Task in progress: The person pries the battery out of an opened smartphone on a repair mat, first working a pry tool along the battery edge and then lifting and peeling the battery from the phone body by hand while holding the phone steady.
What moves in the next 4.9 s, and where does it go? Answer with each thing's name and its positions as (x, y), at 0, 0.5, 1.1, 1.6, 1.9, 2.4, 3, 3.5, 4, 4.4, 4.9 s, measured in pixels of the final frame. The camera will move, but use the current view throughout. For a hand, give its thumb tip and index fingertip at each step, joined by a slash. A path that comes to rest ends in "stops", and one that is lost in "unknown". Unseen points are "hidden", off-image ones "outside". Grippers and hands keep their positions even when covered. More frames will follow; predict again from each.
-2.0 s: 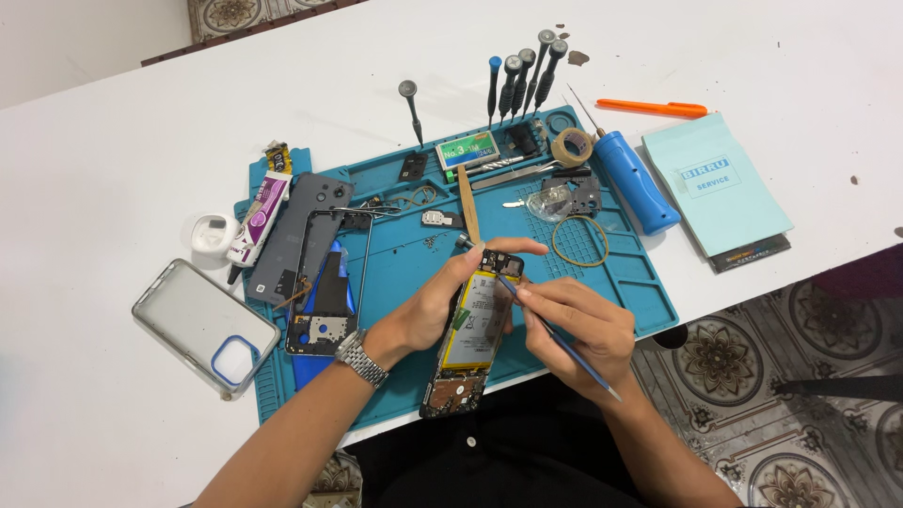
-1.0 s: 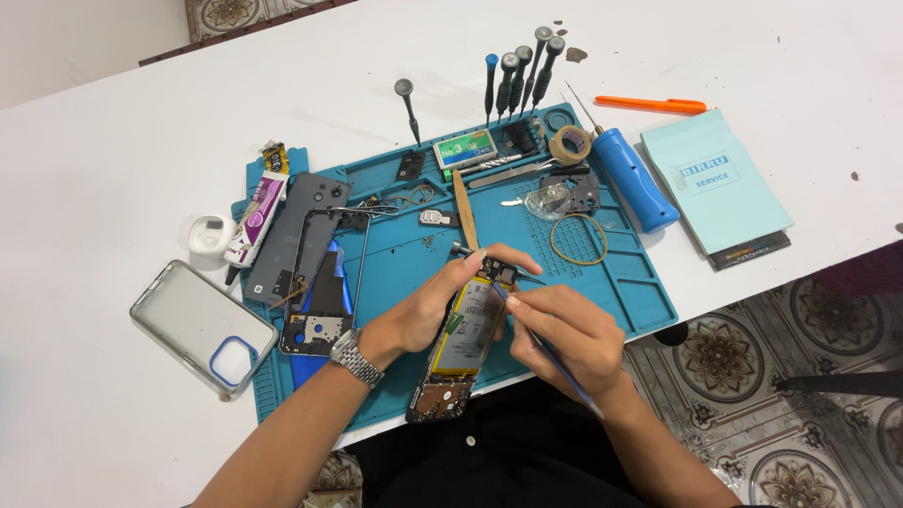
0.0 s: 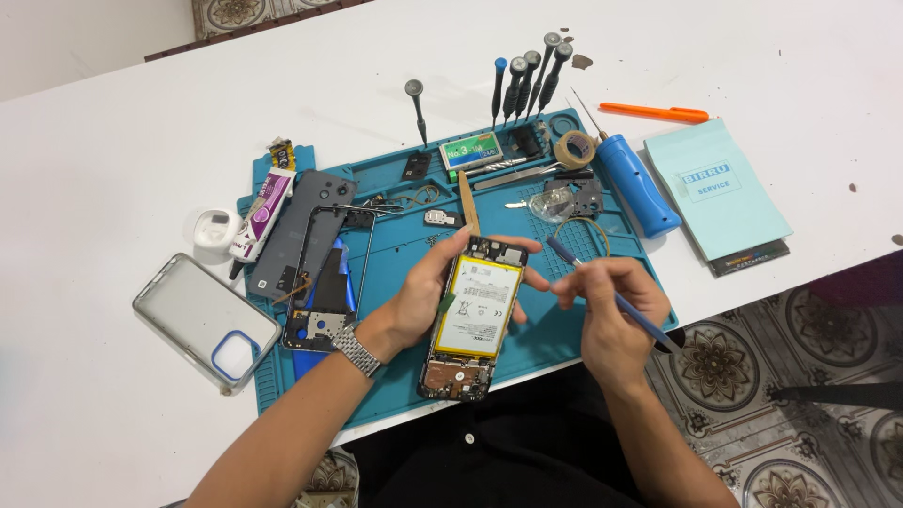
blue pry tool: (614, 296) (609, 296) (603, 309) (588, 318) (575, 304) (601, 259) (610, 258) (596, 269) (600, 283) (612, 305) (602, 316)
left hand: (465, 224)/(538, 245) (471, 224)/(534, 250) (495, 251)/(530, 255) (502, 258)/(530, 258) (502, 261)/(523, 261) (502, 255)/(527, 255) (493, 244)/(524, 245) (497, 253)/(524, 254) (506, 265)/(535, 263) (492, 245)/(528, 256) (489, 244)/(529, 256)
right hand: (596, 265)/(581, 266) (588, 280)/(568, 264) (576, 286)/(556, 274) (556, 285)/(549, 278) (539, 278)/(536, 274) (591, 249)/(554, 256) (622, 245)/(589, 251) (575, 257)/(550, 239) (558, 267)/(546, 249) (575, 270)/(591, 281) (556, 285)/(575, 295)

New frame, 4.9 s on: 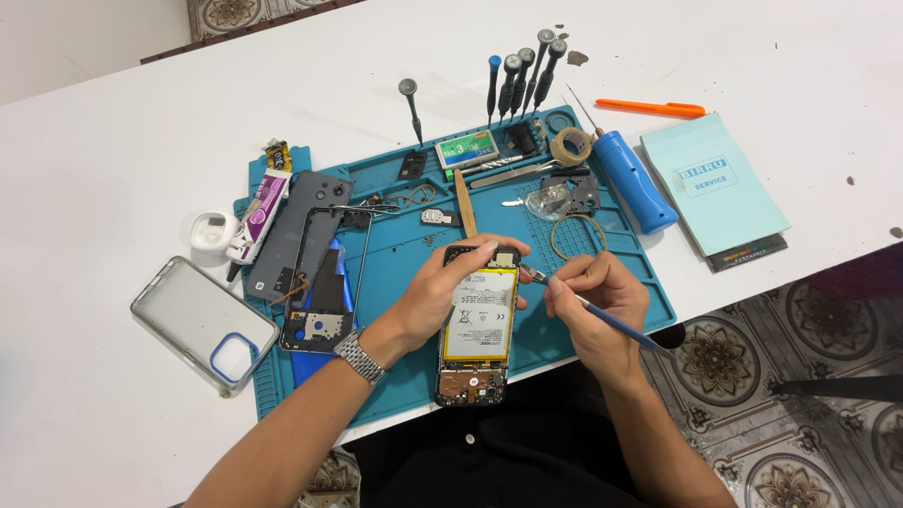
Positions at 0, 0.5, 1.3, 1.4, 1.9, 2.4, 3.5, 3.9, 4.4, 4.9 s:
opened smartphone with exposed battery: (478, 326) (481, 329) (484, 331) (487, 329) (492, 320) (487, 322) (470, 334) (465, 342) stops
blue pry tool: (601, 313) (589, 314) (566, 282) (569, 277) (614, 255) (614, 256) (581, 316) (563, 328) (620, 288) (618, 286)
left hand: (487, 242)/(527, 254) (484, 248)/(528, 254) (502, 258)/(518, 256) (503, 256)/(524, 255) (510, 252)/(533, 244) (507, 247)/(535, 247) (481, 215)/(532, 256) (479, 226)/(527, 258) stops
right hand: (554, 282)/(574, 292) (552, 285)/(573, 297) (512, 240)/(542, 276) (518, 240)/(543, 275) (551, 228)/(573, 256) (560, 227)/(583, 258) (519, 287)/(513, 261) (507, 297)/(508, 270) (548, 267)/(534, 273) (551, 269)/(539, 278)

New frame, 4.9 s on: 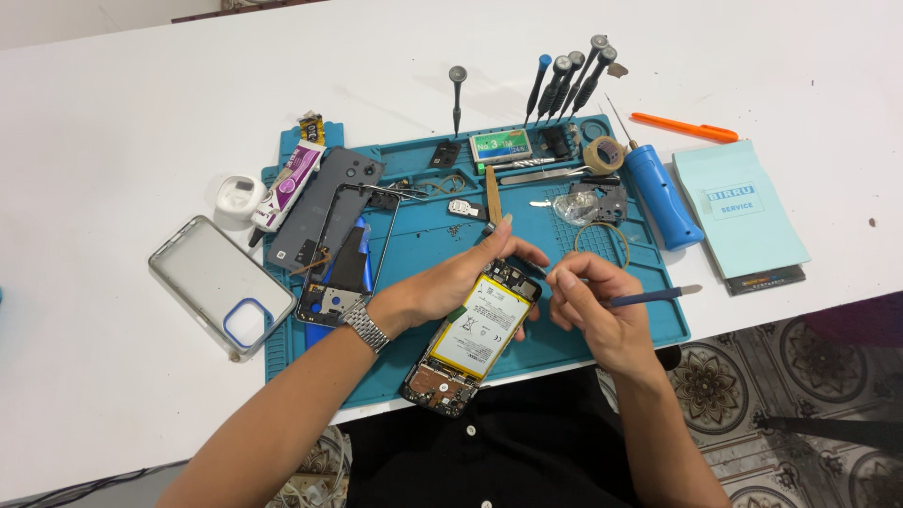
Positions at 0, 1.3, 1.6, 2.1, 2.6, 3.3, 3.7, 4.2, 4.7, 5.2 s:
opened smartphone with exposed battery: (473, 337) (481, 327) (482, 327) (481, 323) (482, 324) (481, 324) (482, 325) (482, 324) (480, 316) (487, 312)
blue pry tool: (629, 299) (594, 307) (599, 319) (558, 351) (561, 348) (594, 320) (591, 297) (588, 302) (555, 327) (561, 314)
left hand: (503, 219)/(548, 268) (494, 214)/(544, 269) (494, 211)/(544, 267) (490, 211)/(539, 262) (489, 209)/(538, 261) (490, 209)/(540, 265) (490, 208)/(542, 261) (491, 208)/(541, 263) (483, 201)/(532, 249) (481, 198)/(530, 238)
right hand: (564, 275)/(551, 282) (545, 294)/(542, 278) (543, 295)/(542, 279) (525, 304)/(519, 283) (524, 297)/(519, 282) (552, 295)/(545, 279) (563, 291)/(560, 277) (556, 291)/(550, 278) (524, 301)/(524, 287) (532, 291)/(530, 274)

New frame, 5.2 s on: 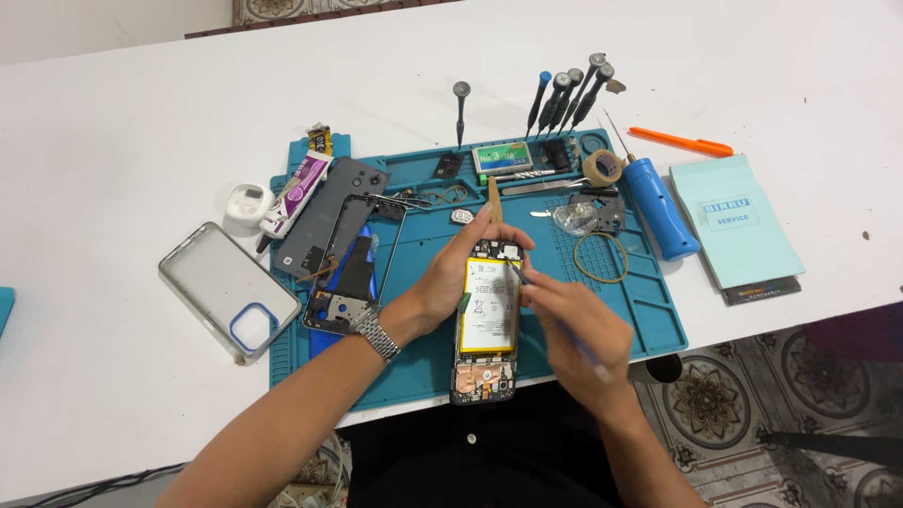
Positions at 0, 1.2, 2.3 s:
opened smartphone with exposed battery: (488, 320) (460, 338) (477, 327)
blue pry tool: (560, 323) (567, 317) (588, 309)
left hand: (483, 208)/(531, 248) (490, 225)/(528, 289) (484, 210)/(536, 264)
right hand: (532, 300)/(530, 283) (534, 306)/(526, 295) (562, 295)/(555, 279)

